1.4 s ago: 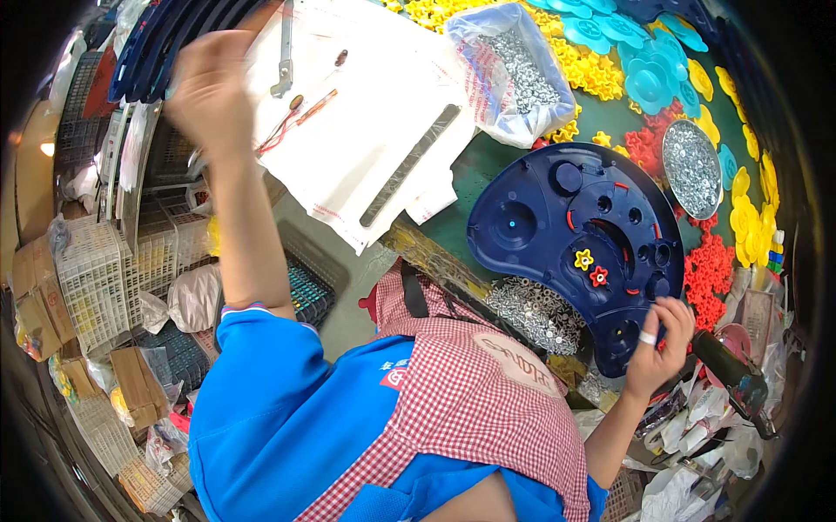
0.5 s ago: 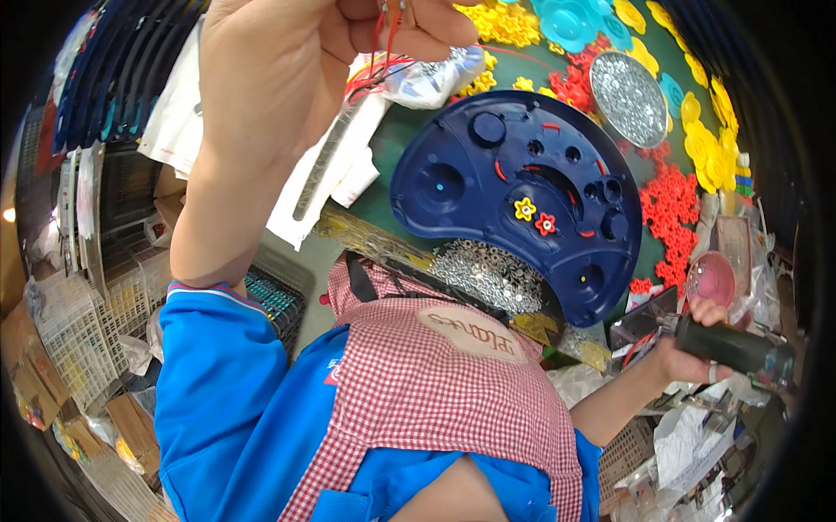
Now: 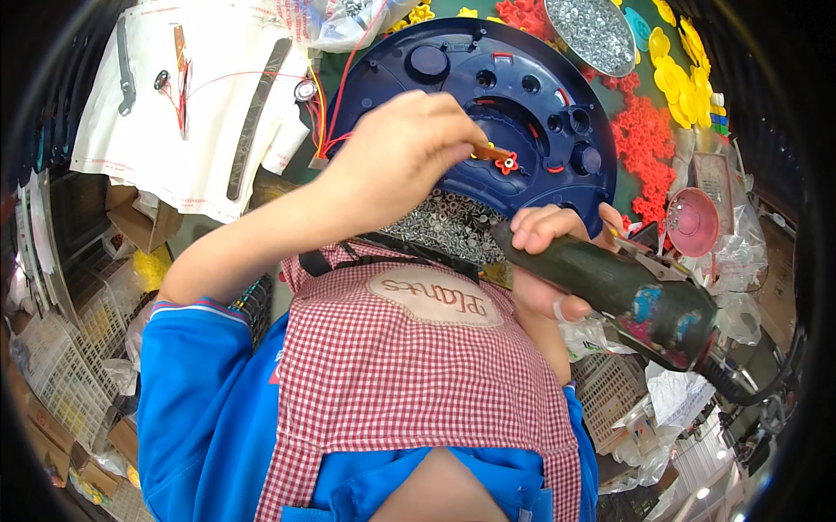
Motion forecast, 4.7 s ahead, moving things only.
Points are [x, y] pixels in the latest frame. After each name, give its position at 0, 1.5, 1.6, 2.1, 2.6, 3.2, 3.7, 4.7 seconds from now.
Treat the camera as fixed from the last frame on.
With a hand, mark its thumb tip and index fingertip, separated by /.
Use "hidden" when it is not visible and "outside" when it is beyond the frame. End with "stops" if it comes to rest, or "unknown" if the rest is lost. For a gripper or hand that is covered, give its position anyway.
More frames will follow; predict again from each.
dark green electric screwdriver: [611, 287] [633, 246] [637, 245] [673, 262] [643, 207] [677, 242] [680, 246] [621, 294]
orange circuit board with wire harness: [486, 153] [545, 161] [544, 163] [506, 162] [503, 162] [521, 166] [518, 165] [512, 165]
left hand: [463, 151]/[479, 142] [530, 200]/[534, 179] [514, 175]/[520, 160] [471, 154]/[475, 149] [476, 156]/[479, 151] [499, 174]/[513, 159] [502, 187]/[529, 158] [486, 173]/[510, 150]
right hand: [579, 345]/[609, 199] [592, 279]/[554, 164] [599, 277]/[558, 166] [683, 332]/[688, 166] [615, 234]/[625, 99] [689, 336]/[713, 151] [694, 338]/[714, 168] [592, 329]/[619, 192]

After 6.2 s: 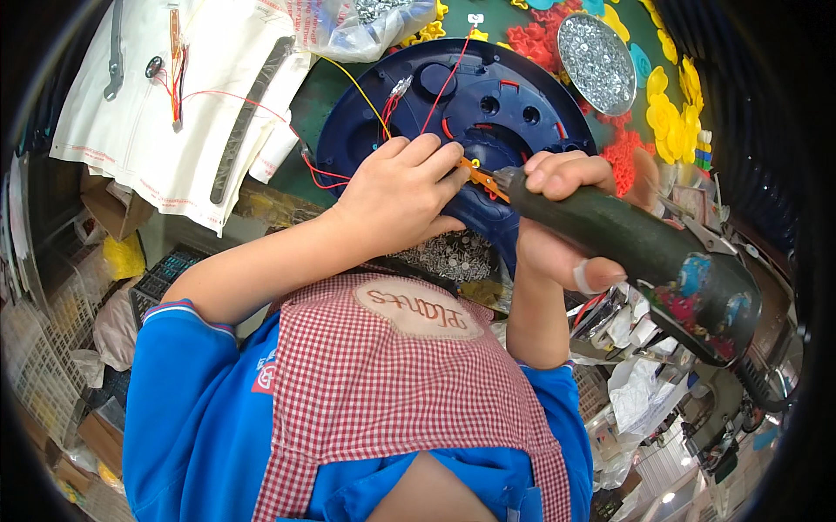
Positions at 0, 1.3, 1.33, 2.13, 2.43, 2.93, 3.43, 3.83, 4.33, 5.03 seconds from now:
dark green electric screwdriver: [630, 248] [644, 223] [641, 225] [620, 249] [610, 254] [606, 236] [517, 166] [507, 155] [506, 153] [602, 196]
orange circuit board with wire harness: [485, 181] [478, 174] [478, 174] [478, 174] [478, 174] [423, 167] [416, 168] [415, 173] [431, 176] [450, 167]
left hand: [449, 225]/[462, 171] [352, 9]/[351, 0] [359, 6]/outside [404, 195]/[404, 175] [395, 193]/[397, 172] [302, 142]/[309, 127] [296, 137]/[307, 126] [295, 137]/[309, 124] [377, 153]/[397, 138] [302, 148]/[313, 124]
right hand: [618, 326]/[649, 140] [656, 314]/[676, 129] [652, 315]/[673, 129] [631, 369]/[653, 101] [605, 369]/[630, 101] [620, 342]/[644, 100] [473, 233]/[482, 33] [450, 219]/[457, 31] [464, 235]/[459, 32] [615, 305]/[628, 73]

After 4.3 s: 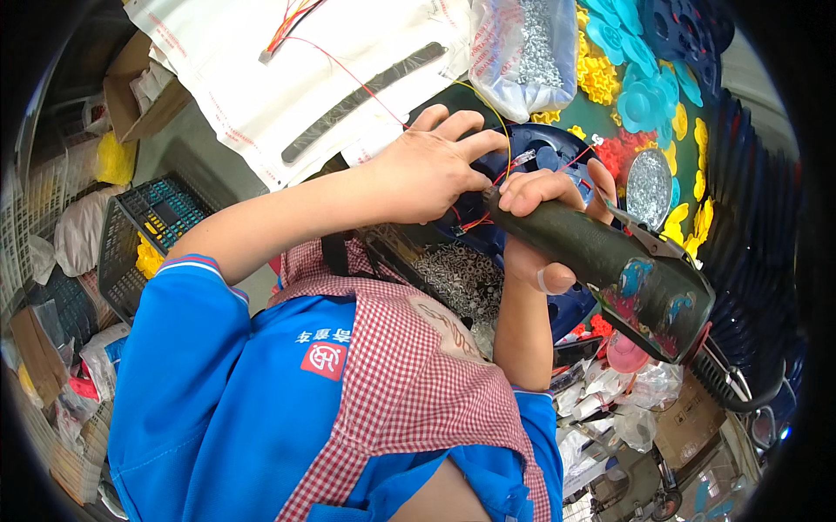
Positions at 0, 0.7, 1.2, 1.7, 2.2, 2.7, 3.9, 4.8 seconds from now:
dark green electric screwdriver: [601, 261] [636, 307] [637, 332] [635, 348] [635, 358] [633, 353] [587, 400] [597, 397]
orange circuit board with wire harness: [475, 222] [499, 223] [527, 240] [527, 240] [527, 240] [527, 240] [530, 259] [520, 223]
left hand: [459, 190]/[478, 185] [400, 153]/[422, 138] [516, 75]/[520, 68] [530, 69]/[528, 63] [493, 247]/[513, 240] [454, 169]/[484, 151] [524, 262]/[541, 256] [528, 297]/[536, 296]
right hand: [562, 307]/[597, 150] [623, 377]/[682, 235] [613, 392]/[671, 261] [609, 399]/[668, 281] [605, 418]/[675, 287] [608, 415]/[675, 291] [567, 422]/[614, 359] [581, 420]/[627, 359]

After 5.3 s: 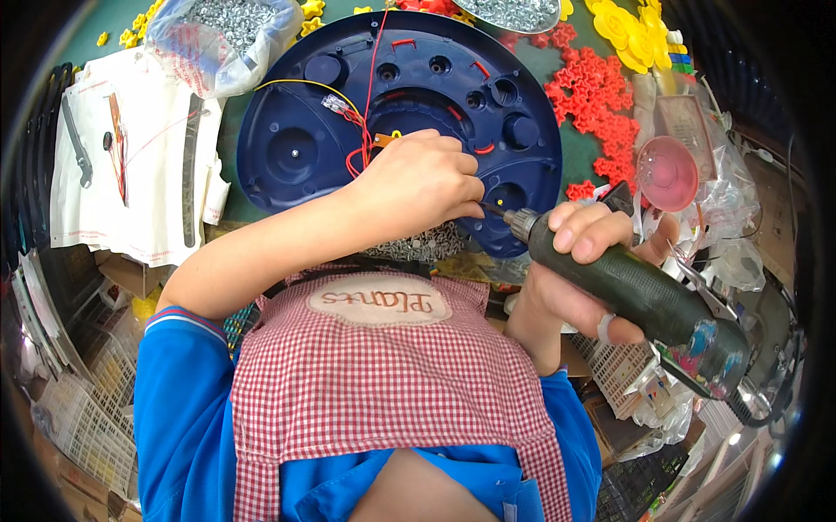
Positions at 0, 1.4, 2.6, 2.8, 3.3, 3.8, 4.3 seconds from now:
navy blue plastic toy housing: [402, 120] [402, 120] [402, 120] [408, 134] [404, 147] [397, 145] [397, 145]
dark green electric screwdriver: [636, 291] [608, 284] [629, 251] [629, 251] [705, 143] [697, 65] [697, 190]
orange circuit board with wire harness: [384, 140] [380, 138] [428, 148] [427, 147] [408, 162] [420, 158] [420, 158]
left hand: [468, 213]/[465, 198] [458, 177]/[470, 170] [502, 105]/[505, 93] [498, 99]/[506, 88] [490, 125]/[501, 87] [511, 17]/[509, 9] [479, 115]/[487, 103]
right hand: [632, 375]/[683, 218] [587, 332]/[628, 211] [601, 309]/[623, 152] [601, 309]/[624, 152] [710, 170]/[713, 76] [685, 44]/[683, 3] [695, 255]/[713, 96]

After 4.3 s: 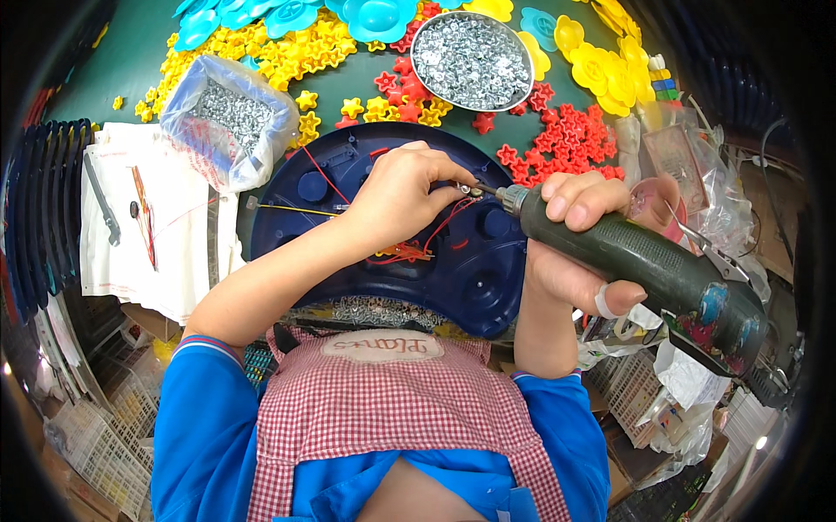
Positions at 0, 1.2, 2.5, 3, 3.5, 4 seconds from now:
dark green electric screwdriver: [647, 268] [640, 274] [635, 289] [628, 291] [622, 269] [603, 224]
left hand: [461, 198]/[468, 185] [462, 206]/[475, 193] [469, 227]/[468, 212] [465, 222]/[461, 209] [448, 213]/[451, 188] [442, 204]/[447, 192]
right hand: [641, 329]/[674, 159] [646, 332]/[666, 181] [627, 365]/[660, 185] [626, 371]/[655, 197] [601, 305]/[630, 154] [560, 234]/[576, 116]

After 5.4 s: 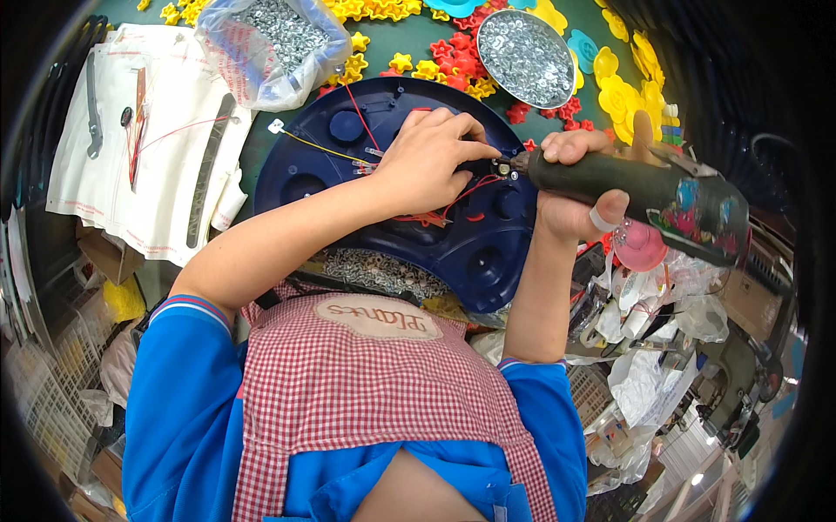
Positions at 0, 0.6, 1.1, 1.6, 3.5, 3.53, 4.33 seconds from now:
dark green electric screwdriver: [640, 193] [629, 198] [648, 255] [633, 265] stops
left hand: [462, 175]/[492, 155] [462, 175]/[491, 153] [391, 182]/[403, 167] [437, 202]/[456, 159] [399, 153]/[404, 137] stops
right hand: [627, 204]/[633, 108] [598, 207]/[610, 102] [648, 245]/[656, 223] [456, 190]/[463, 170] [476, 145]/[469, 126] [478, 145]/[468, 125] [464, 145]/[451, 125]

